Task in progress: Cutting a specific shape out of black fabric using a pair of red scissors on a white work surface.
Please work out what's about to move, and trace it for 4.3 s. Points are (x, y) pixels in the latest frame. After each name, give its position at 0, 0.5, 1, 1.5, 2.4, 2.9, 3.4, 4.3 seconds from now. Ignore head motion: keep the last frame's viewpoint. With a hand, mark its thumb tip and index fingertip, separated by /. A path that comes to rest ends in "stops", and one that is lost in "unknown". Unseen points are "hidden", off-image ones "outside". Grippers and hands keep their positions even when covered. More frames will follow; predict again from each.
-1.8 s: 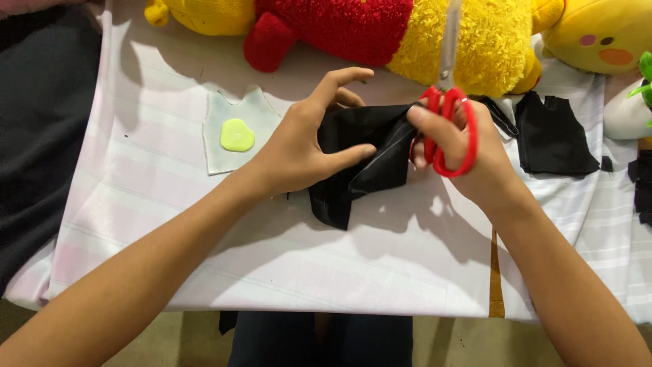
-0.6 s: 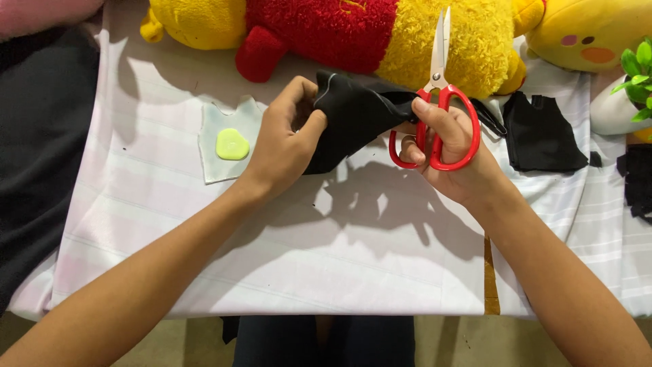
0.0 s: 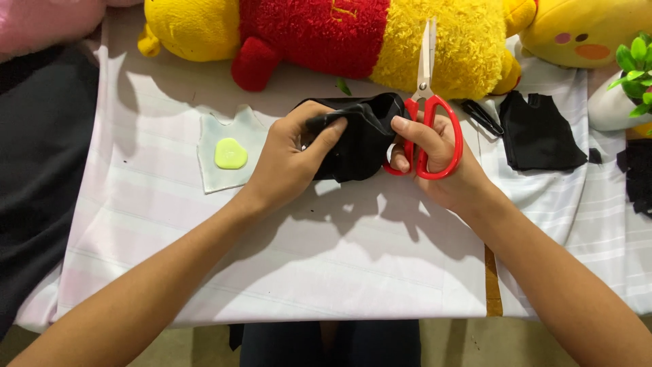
red-handled scissors: (425, 102) (430, 100) (448, 97) (450, 95) (419, 105) (413, 108) (414, 108) (414, 155)
black fabric with chalk lines: (357, 138) (357, 129) (381, 140) (373, 138) (356, 157) (352, 158) (349, 150) (326, 135)
left hand: (341, 122)/(350, 117) (339, 118)/(336, 88) (352, 122)/(351, 136) (352, 141)/(334, 113) (348, 141)/(370, 125) (355, 149)/(366, 138) (356, 146)/(357, 122) (332, 113)/(326, 87)
right hand: (396, 122)/(393, 124) (395, 117)/(395, 121) (428, 109)/(408, 122) (435, 111)/(407, 108) (393, 135)/(390, 141) (380, 134)/(380, 144) (379, 130)/(382, 147) (402, 169)/(416, 192)

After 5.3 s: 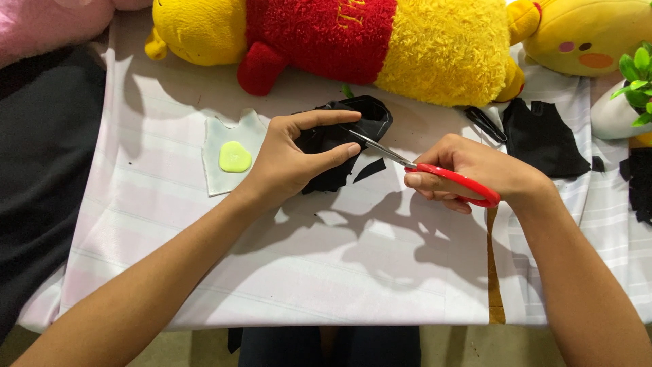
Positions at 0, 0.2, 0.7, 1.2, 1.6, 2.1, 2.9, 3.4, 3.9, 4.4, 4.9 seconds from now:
black fabric with chalk lines: (341, 141) (340, 140) (340, 139) (339, 140) (339, 141) (340, 140) (341, 142) (346, 147) (349, 150) (353, 146) (353, 147)
left hand: (360, 151)/(358, 114) (360, 150)/(359, 111) (362, 151)/(360, 109) (365, 152)/(362, 110) (364, 152)/(363, 109) (364, 152)/(362, 107) (368, 153)/(363, 107) (354, 140)/(350, 103) (359, 150)/(356, 107) (364, 154)/(362, 109) (366, 157)/(363, 108)

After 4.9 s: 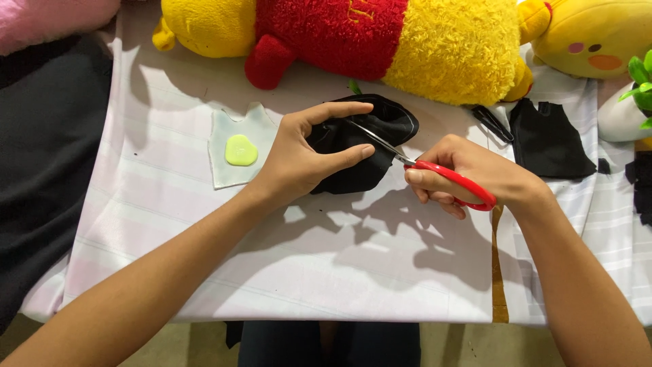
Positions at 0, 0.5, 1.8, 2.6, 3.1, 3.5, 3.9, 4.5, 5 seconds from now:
black fabric with chalk lines: (362, 141) (364, 142) (362, 146) (362, 151) (360, 153) (360, 154) (356, 156) (358, 164) (358, 166)
left hand: (374, 151)/(372, 102) (377, 155)/(376, 102) (374, 157)/(377, 119) (378, 165)/(381, 120) (379, 169)/(384, 120) (379, 169)/(385, 117) (358, 127)/(367, 107) (367, 151)/(378, 116) (370, 157)/(382, 119)

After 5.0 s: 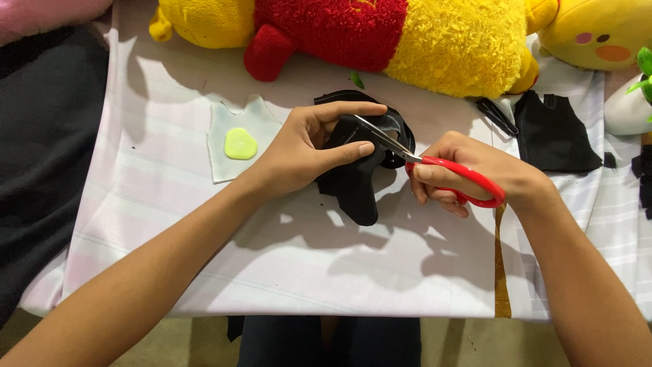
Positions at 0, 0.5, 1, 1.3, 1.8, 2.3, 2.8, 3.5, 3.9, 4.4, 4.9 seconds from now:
red-handled scissors: (423, 160) (421, 161) (428, 152) (430, 129) (422, 122) (432, 113) (429, 112) (429, 109) (452, 99) (448, 100) (432, 109)
black fabric with chalk lines: (360, 160) (360, 161) (354, 146) (356, 144) (363, 159) (364, 144) (361, 156) (357, 152) (360, 149) (361, 154) (360, 146)
left hand: (372, 150)/(385, 112) (374, 153)/(386, 107) (354, 115)/(346, 90) (358, 124)/(344, 94) (383, 176)/(377, 116) (364, 149)/(377, 146) (358, 138)/(386, 135) (375, 148)/(384, 117) (360, 135)/(363, 111) (343, 125)/(372, 132) (363, 137)/(371, 122)
right hand: (407, 173)/(430, 208) (405, 172)/(434, 208) (415, 159)/(426, 203) (417, 137)/(417, 179) (383, 139)/(391, 149) (390, 130)/(397, 144) (391, 130)/(399, 146) (386, 144)/(397, 135) (399, 127)/(408, 118) (394, 132)/(406, 123) (385, 138)/(394, 134)

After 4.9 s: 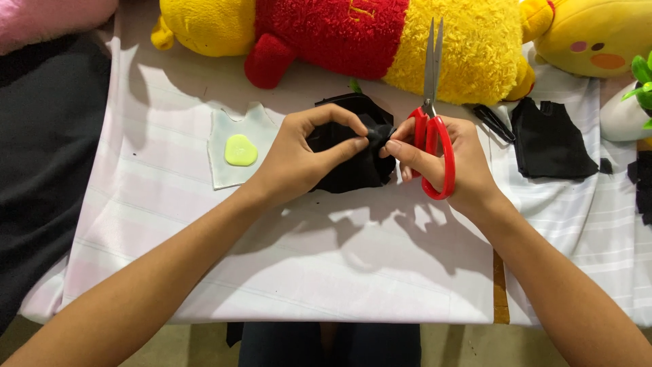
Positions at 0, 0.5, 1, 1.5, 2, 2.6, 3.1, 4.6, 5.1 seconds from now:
red-handled scissors: (430, 115) (417, 152) (432, 162) (428, 168) (430, 171) (428, 172) (427, 170) (422, 172) (427, 164)
left hand: (362, 143)/(370, 128) (356, 130)/(362, 108) (359, 131)/(361, 113) (368, 150)/(372, 131) (373, 161)/(378, 141) (375, 163)/(380, 143) (375, 159)/(380, 136) (378, 162)/(384, 137) (365, 140)/(372, 123)
right hand: (383, 144)/(392, 140) (401, 168)/(415, 191) (419, 178)/(451, 201) (416, 187)/(455, 204) (415, 191)/(454, 207) (413, 190)/(443, 213) (413, 187)/(435, 213) (403, 187)/(437, 216) (411, 175)/(442, 208)

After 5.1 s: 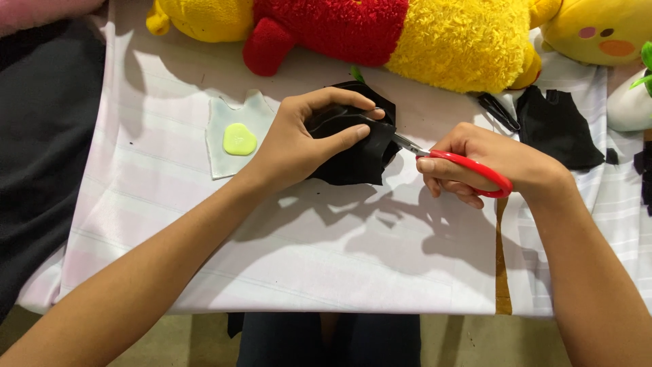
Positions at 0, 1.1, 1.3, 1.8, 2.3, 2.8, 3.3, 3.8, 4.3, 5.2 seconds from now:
black fabric with chalk lines: (357, 148) (356, 148) (357, 147) (358, 148) (357, 148) (358, 148) (359, 148) (359, 138) stops
left hand: (367, 128)/(374, 111) (374, 152)/(390, 122) (377, 154)/(391, 124) (378, 155)/(393, 126) (378, 157)/(393, 126) (378, 161)/(395, 129) (380, 162)/(397, 127) (363, 120)/(360, 85) (359, 114)/(353, 77) (361, 117)/(363, 88)
right hand: (413, 165)/(445, 199) (418, 175)/(441, 205) (418, 175)/(440, 207) (416, 176)/(441, 205) (412, 178)/(441, 204) (415, 183)/(437, 204) (409, 178)/(441, 205) (413, 154)/(440, 192) stops

